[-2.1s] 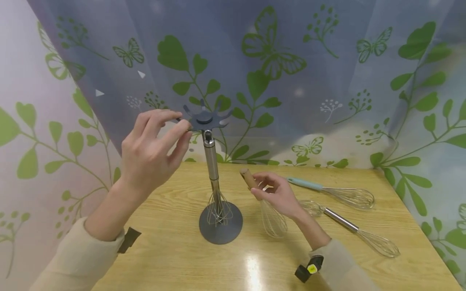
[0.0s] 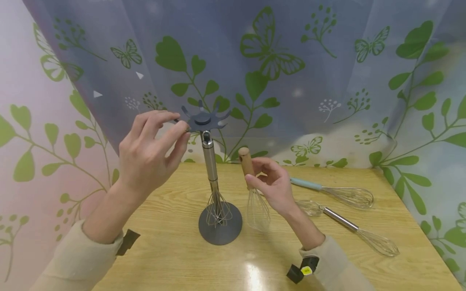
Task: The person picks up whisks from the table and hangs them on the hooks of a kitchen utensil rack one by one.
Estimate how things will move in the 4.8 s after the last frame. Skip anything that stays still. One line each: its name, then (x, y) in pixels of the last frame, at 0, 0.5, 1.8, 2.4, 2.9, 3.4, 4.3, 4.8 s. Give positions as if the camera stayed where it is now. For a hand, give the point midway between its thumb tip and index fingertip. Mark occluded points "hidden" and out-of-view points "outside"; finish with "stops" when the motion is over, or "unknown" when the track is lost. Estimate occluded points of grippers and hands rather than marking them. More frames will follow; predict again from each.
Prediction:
wooden-handled whisk: (251, 186) (250, 180) (247, 163) (242, 158) (240, 154) (239, 153) (241, 151) (242, 150)
right hand: (248, 169) (248, 164) (245, 150) (242, 146) (240, 141) stops

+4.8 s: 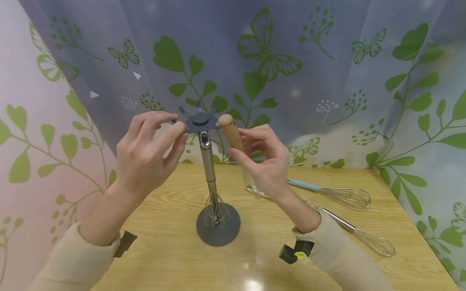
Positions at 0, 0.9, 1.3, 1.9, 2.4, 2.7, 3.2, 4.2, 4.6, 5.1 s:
wooden-handled whisk: (240, 150) (240, 150) (238, 150) (235, 151) (233, 153) (230, 154) stops
right hand: (235, 142) (233, 143) (231, 143) (229, 143) (227, 143) (226, 144) (225, 145) (227, 147) (228, 148) (230, 150)

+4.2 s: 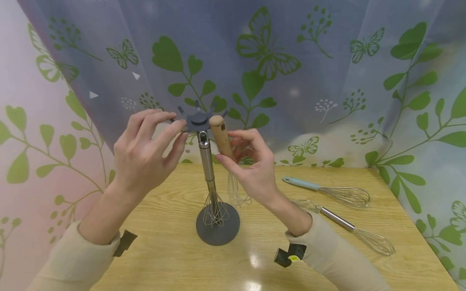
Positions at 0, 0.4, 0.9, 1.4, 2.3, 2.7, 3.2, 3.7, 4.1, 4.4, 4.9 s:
right hand: (225, 146) (226, 148) (228, 150) (230, 153) (245, 160) (250, 164) (252, 166) (254, 168) (255, 169) stops

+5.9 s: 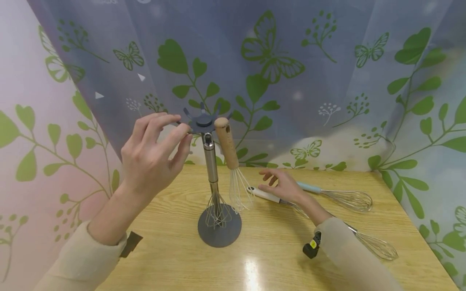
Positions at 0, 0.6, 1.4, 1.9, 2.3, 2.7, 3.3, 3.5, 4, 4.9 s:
right hand: (258, 179) (260, 182) (261, 186) (260, 187) (259, 188) (258, 189) (257, 190) (257, 191) (258, 190) (259, 185)

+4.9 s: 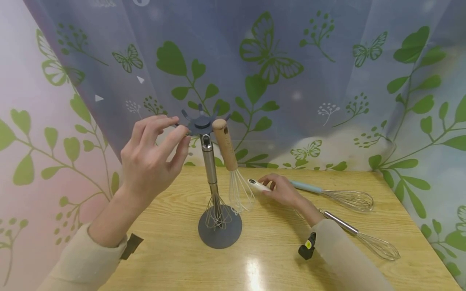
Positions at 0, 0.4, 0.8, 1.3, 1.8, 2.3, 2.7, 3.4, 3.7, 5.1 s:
small white-handled whisk: (272, 193) (272, 193) (271, 192) (272, 191) (270, 189) (267, 185) (266, 183) (263, 180) (261, 178) (255, 172)
right hand: (259, 185) (257, 184) (256, 182) (256, 180) (254, 176) (253, 173) (252, 170) (251, 167) (251, 165) (250, 156)

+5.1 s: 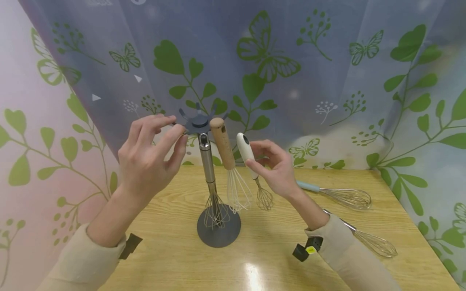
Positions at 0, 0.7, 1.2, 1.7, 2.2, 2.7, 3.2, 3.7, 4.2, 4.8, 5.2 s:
small white-handled whisk: (253, 171) (252, 168) (253, 164) (256, 156) (252, 152) (251, 149) (250, 149) (249, 149) (248, 151) (246, 152) (245, 153)
right hand: (248, 155) (246, 151) (249, 148) (252, 139) (247, 131) (245, 130) (243, 128) (240, 129) (238, 132) (238, 134) (234, 136)

